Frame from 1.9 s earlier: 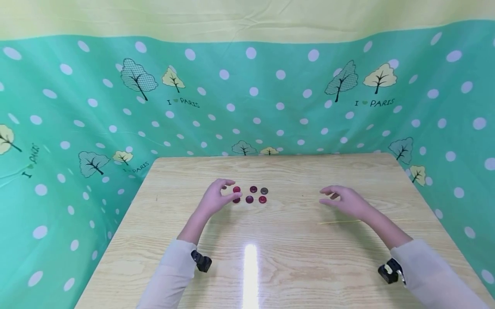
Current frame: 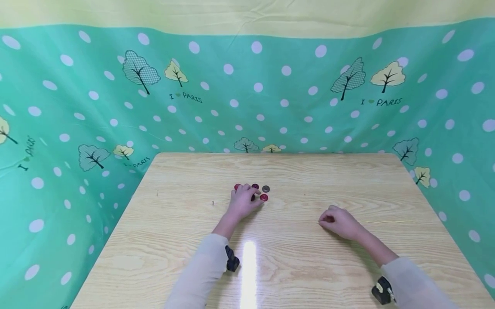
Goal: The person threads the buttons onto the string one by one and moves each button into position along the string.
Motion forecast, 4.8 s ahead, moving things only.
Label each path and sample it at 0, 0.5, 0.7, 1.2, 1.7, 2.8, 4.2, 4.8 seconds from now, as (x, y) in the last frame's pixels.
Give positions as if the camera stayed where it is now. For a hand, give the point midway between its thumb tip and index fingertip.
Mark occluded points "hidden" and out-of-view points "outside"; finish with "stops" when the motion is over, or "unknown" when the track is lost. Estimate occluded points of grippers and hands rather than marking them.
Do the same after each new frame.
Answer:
red button: (264, 197) (264, 197) (264, 197) (265, 198) (266, 198) (273, 201) (285, 206) (286, 205)
left hand: (259, 199) (261, 198) (262, 198) (262, 199) (263, 200) (272, 204) (284, 209) (285, 208)
right hand: (318, 225) (317, 224) (316, 224) (315, 224) (313, 222) (302, 213) (289, 209) (287, 208)

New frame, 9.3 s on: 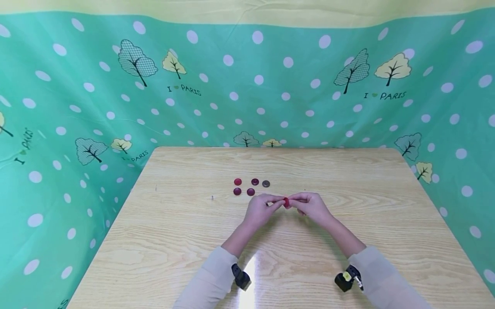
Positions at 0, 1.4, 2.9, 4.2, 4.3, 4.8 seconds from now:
red button: (286, 203) (285, 202) (293, 208) (313, 209) (314, 210) (321, 208)
left hand: (283, 202) (281, 203) (278, 205) (271, 207) stops
right hand: (285, 202) (283, 202) (291, 209) (311, 211) (312, 211) (318, 210)

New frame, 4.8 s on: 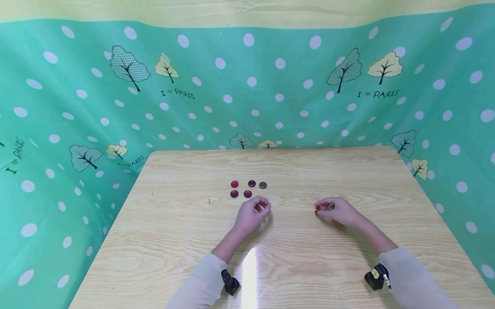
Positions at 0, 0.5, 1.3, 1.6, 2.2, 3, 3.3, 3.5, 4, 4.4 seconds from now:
thin yellow string: (313, 211) (313, 211) (313, 211) (313, 211) (313, 212) (314, 213) (313, 213) (313, 213) (317, 213) (332, 213)
right hand: (315, 210) (319, 210) (323, 209) (324, 209) (326, 206) (322, 211) (320, 210) (315, 208) (292, 203) (279, 205)

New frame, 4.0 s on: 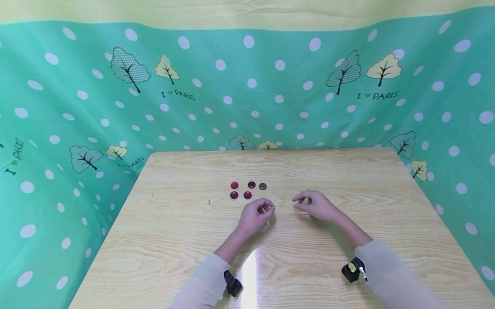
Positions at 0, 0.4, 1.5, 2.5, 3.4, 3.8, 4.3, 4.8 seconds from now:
thin yellow string: (317, 214) (331, 214) stops
left hand: (271, 210) (273, 210) (272, 210) (260, 205) (244, 198) stops
right hand: (292, 204) (279, 206) (275, 209) (278, 211) stops

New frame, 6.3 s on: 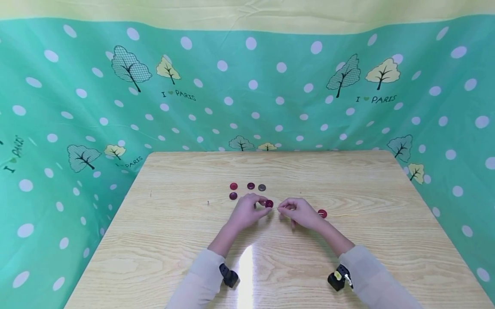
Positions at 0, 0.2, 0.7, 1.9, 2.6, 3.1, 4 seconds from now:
dark maroon button: (268, 203) (270, 204) (274, 206) (277, 207) stops

